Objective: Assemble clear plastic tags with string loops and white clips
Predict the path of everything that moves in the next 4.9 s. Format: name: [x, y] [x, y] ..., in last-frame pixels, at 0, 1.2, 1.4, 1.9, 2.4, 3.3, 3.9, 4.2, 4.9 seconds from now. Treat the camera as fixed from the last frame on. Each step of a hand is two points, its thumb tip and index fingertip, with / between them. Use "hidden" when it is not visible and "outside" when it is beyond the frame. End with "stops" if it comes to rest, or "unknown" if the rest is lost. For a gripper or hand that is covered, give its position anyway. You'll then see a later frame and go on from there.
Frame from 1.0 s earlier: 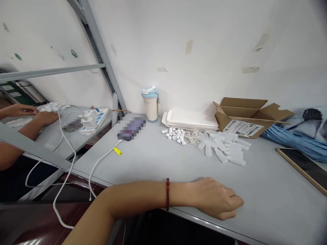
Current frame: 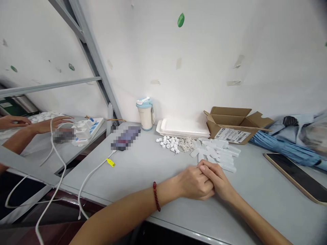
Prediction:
left hand: [214, 186]/[206, 183] [181, 148]/[185, 147] [184, 150]/[189, 148] [188, 150]/[189, 141] [187, 149]/[191, 142] [183, 146]/[189, 131] [185, 147]/[186, 130] [184, 147]/[185, 129] [184, 145]/[184, 128]
right hand: [200, 164]/[204, 177] [212, 156]/[206, 149] [211, 156]/[203, 149] [211, 155]/[203, 145] [210, 155]/[202, 148] [210, 152]/[205, 143] [211, 155]/[210, 157] [209, 155]/[210, 153] [208, 154]/[210, 152]

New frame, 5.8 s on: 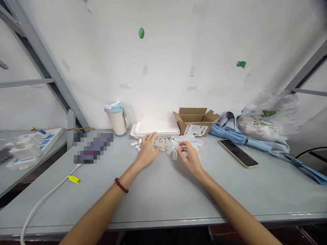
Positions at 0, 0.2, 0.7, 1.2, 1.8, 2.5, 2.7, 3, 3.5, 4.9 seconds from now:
clear plastic tag: hidden hidden [175, 146] [175, 147] [178, 147] [168, 152] [168, 152] [168, 152] [170, 153] [172, 154]
white string loop: hidden hidden hidden [161, 158] [161, 161] [162, 148] [164, 148] hidden hidden hidden
left hand: [158, 147]/[157, 132] [157, 145]/[157, 131] [161, 142]/[163, 130] [158, 147]/[162, 144] [153, 160]/[157, 162] [162, 148]/[162, 150] [164, 150]/[164, 149] [164, 151]/[167, 150] [166, 154]/[172, 148] [173, 161]/[177, 151]
right hand: [177, 148]/[179, 147] [177, 149]/[178, 146] [177, 151]/[176, 144] [177, 151]/[176, 144] [178, 148]/[177, 144] [172, 158]/[169, 150] [173, 157]/[170, 149] [172, 158]/[169, 148] [172, 158]/[169, 146] [170, 154]/[174, 152]

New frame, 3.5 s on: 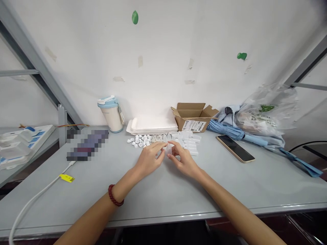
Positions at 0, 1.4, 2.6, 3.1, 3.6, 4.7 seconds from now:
clear plastic tag: [168, 149] [170, 150] [141, 159] [138, 162] [135, 165] [136, 162]
left hand: [163, 150]/[170, 145] [171, 157]/[175, 147] [141, 165]/[144, 155] [135, 167]/[143, 157] [130, 175]/[138, 165] [132, 169]/[141, 159]
right hand: [169, 155]/[167, 142] [168, 151]/[171, 149] [143, 156]/[144, 159] [142, 163]/[141, 163] [146, 160]/[140, 157] [155, 153]/[146, 150]

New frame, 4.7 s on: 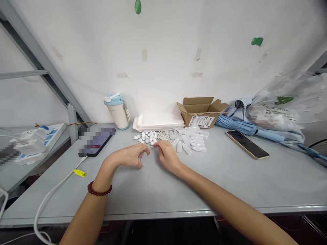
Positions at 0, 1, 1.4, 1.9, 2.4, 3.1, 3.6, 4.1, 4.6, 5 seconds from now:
left hand: [140, 165]/[148, 155] [142, 165]/[148, 154] [143, 164]/[148, 155] [145, 163]/[147, 152] [143, 162]/[144, 153] [148, 164]/[146, 154] [147, 170]/[150, 156] [145, 173]/[150, 158] [144, 174]/[148, 156] [143, 171]/[148, 158]
right hand: [161, 149]/[153, 147] [141, 173]/[144, 150] [145, 167]/[144, 150] [146, 164]/[146, 149] [148, 164]/[146, 153] [149, 163]/[146, 154] [150, 163]/[147, 156] [151, 163]/[149, 161] stops

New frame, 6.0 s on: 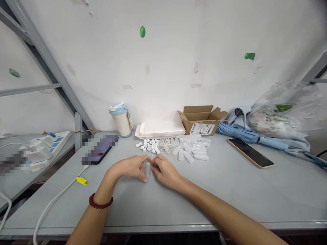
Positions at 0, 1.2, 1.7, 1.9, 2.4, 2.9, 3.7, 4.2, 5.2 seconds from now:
clear plastic tag: hidden hidden [176, 149] [178, 142] [170, 145] [171, 145] [174, 148] [170, 149] [157, 166]
left hand: [147, 181]/[150, 166] [162, 145]/[164, 146] [157, 139]/[163, 138] [160, 140]/[165, 140] [163, 142]/[168, 142] [167, 144]/[171, 141] [168, 147]/[174, 148] [169, 155]/[173, 145] [159, 175]/[158, 164]
right hand: [154, 168]/[150, 167] [173, 156]/[173, 153] [176, 151]/[174, 149] [178, 146]/[178, 146] [168, 152]/[169, 141] [170, 150]/[168, 140] [169, 150]/[172, 144] [167, 152]/[168, 144] [159, 171]/[156, 163]

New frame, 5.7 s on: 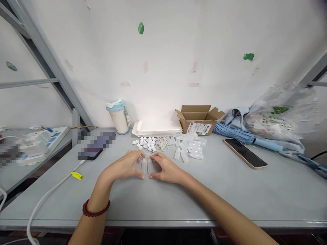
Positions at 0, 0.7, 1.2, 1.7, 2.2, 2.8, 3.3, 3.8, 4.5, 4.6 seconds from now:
left hand: [144, 176]/[145, 160] [143, 173]/[146, 159] [143, 172]/[145, 161] [142, 172]/[145, 162] [146, 170]/[145, 159] [151, 148]/[151, 151] [156, 146]/[159, 148] [159, 138]/[161, 139] [157, 133]/[158, 135] [155, 138]/[155, 141]
right hand: [150, 179]/[147, 160] [145, 179]/[147, 160] [145, 178]/[147, 160] [145, 177]/[149, 161] [145, 180]/[149, 161] [174, 147]/[172, 149] [174, 149]/[175, 152] [174, 150]/[173, 153] [170, 154]/[168, 153] [170, 155]/[168, 153]

